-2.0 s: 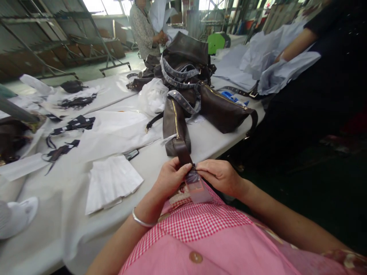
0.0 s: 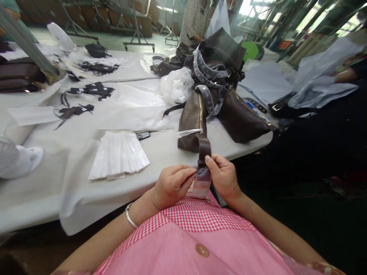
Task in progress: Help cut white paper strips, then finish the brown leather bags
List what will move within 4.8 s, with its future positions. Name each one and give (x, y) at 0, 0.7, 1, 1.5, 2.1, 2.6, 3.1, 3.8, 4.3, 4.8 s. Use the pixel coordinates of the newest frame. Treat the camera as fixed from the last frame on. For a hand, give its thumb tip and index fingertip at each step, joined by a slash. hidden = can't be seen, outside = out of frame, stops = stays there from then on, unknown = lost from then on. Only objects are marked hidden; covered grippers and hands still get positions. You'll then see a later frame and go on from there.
clear plastic sleeve: (200, 184) (198, 183) (198, 181) (199, 180) (202, 178) (201, 180) (205, 178) (204, 179) (203, 177) (200, 180)
left hand: (193, 179)/(199, 172) (192, 174)/(196, 175) (191, 173)/(195, 172) (195, 170)/(198, 168) (196, 169)/(197, 169) (192, 168)/(195, 167) (193, 155)/(192, 158) (205, 160)/(198, 164) (204, 164)/(200, 167) (199, 163)/(197, 165)
right hand: (206, 158)/(205, 165) (204, 158)/(203, 164) (204, 158)/(204, 167) (204, 158)/(204, 165) (202, 158)/(209, 167) (201, 159)/(207, 168) (204, 157)/(207, 166) (209, 168)/(209, 172) (211, 163)/(210, 168) (207, 162)/(206, 168)

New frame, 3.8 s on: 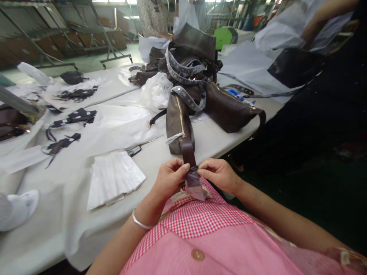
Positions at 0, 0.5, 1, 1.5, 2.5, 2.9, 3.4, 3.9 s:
clear plastic sleeve: (194, 185) (194, 183) (192, 187) (195, 187) (186, 186) (187, 185) (188, 185) (193, 181)
left hand: (192, 166)/(186, 170) (191, 169)/(190, 173) (186, 171)/(187, 171) (186, 169)/(185, 173) (177, 175)/(180, 178) (178, 176)/(181, 178) (180, 170)/(182, 170) (182, 162)/(184, 160)
right hand: (198, 172)/(199, 176) (199, 166)/(200, 172) (195, 167)/(197, 172) (194, 170)/(194, 174) (189, 167)/(191, 173) (183, 164)/(187, 169) (185, 165)/(187, 169) (194, 168)/(193, 170)

